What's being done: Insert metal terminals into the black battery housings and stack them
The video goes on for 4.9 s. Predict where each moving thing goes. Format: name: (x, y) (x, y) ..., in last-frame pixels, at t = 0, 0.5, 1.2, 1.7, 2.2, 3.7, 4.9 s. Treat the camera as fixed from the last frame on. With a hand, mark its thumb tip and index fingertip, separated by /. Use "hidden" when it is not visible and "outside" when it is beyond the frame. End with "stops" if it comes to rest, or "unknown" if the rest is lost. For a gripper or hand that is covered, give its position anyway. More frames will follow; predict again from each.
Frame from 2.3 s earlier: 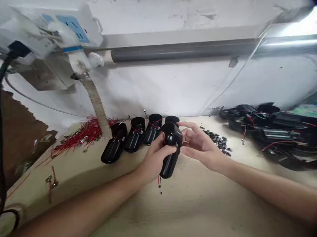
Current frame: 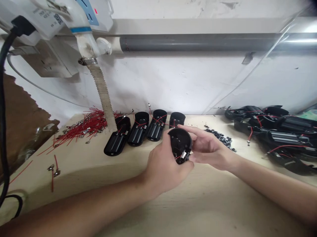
left hand: (190, 159)/(180, 136) (189, 157)/(177, 135) (197, 158)/(183, 137) (191, 159)/(187, 135) (199, 165)/(188, 132) (189, 152)/(174, 121) (190, 159)/(180, 125)
right hand: (190, 157)/(179, 126) (188, 157)/(179, 127) (187, 157)/(179, 128) (189, 158)/(179, 126) (190, 166)/(178, 124) (189, 144)/(182, 121) (190, 152)/(185, 130)

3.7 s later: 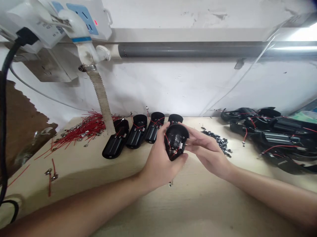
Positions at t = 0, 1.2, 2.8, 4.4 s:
black battery housing with red wire: (175, 142) (182, 146) (142, 159) (119, 167)
left hand: (186, 154)/(171, 124) (187, 161)/(177, 127) outside/(198, 235) (206, 224)/(201, 227)
right hand: (185, 145)/(178, 124) (186, 154)/(181, 132) (145, 176)/(151, 139) (227, 110)/(232, 107)

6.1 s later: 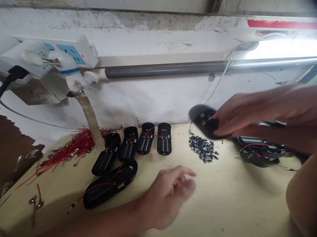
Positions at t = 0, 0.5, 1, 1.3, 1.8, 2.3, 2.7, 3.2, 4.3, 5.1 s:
black battery housing with red wire: hidden (170, 153) (172, 170) (172, 171) (171, 177) (170, 176) (171, 177) (164, 164) stops
small black terminal piece: hidden hidden hidden hidden hidden hidden hidden (170, 149) (172, 153) (171, 156)
left hand: (194, 180)/(195, 176) (174, 150)/(172, 147) (166, 150)/(171, 148) (178, 159)/(170, 151) (181, 169)/(173, 158) (178, 166)/(171, 161) (178, 167)/(171, 161) (166, 154)/(160, 148) stops

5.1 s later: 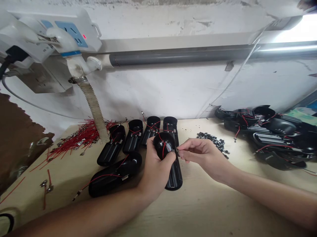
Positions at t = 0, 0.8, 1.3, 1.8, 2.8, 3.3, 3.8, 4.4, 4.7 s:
black battery housing with red wire: (169, 161) (169, 162) (169, 160) (169, 159) (170, 157) (173, 156) (175, 157) stops
left hand: (173, 151)/(165, 142) (176, 152)/(171, 148) (175, 151)/(171, 145) (173, 151)/(170, 140) (174, 148)/(165, 131) (188, 162)/(175, 145) (189, 168)/(183, 147) (190, 170)/(184, 150) (191, 173)/(184, 148)
right hand: (178, 153)/(178, 153) (180, 153)/(183, 154) (179, 154)/(182, 154) (178, 152)/(179, 152) (178, 152)/(179, 152) (183, 158)/(183, 151) (185, 163)/(177, 142) (187, 167)/(173, 135) (187, 167)/(174, 137)

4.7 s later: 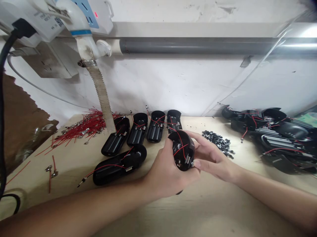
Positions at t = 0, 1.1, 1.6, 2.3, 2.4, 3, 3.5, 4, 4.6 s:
right hand: (194, 163)/(181, 132) (191, 165)/(181, 135) (193, 159)/(180, 130) (192, 160)/(186, 137) (193, 162)/(187, 139) (195, 166)/(191, 144) (194, 164)/(190, 143) (194, 165)/(188, 139) (193, 165)/(186, 139)

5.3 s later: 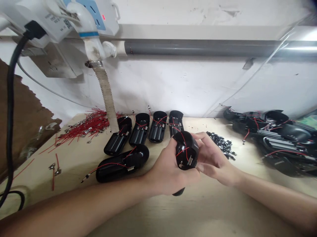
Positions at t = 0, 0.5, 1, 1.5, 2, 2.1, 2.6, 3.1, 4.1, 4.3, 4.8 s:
left hand: (198, 174)/(196, 142) (200, 173)/(198, 141) (196, 171)/(195, 144) (200, 173)/(197, 142) (196, 175)/(194, 145) (197, 175)/(195, 146) (198, 177)/(195, 145) (199, 176)/(195, 145) (222, 200)/(203, 142) (219, 194)/(204, 145) (212, 185)/(205, 153)
right hand: (195, 165)/(188, 140) (195, 163)/(189, 139) (196, 162)/(190, 138) (195, 162)/(190, 139) (194, 163)/(189, 138) (193, 163)/(188, 138) (194, 165)/(188, 140) (193, 165)/(188, 140) (202, 176)/(183, 136) (200, 174)/(183, 139) (196, 172)/(185, 141)

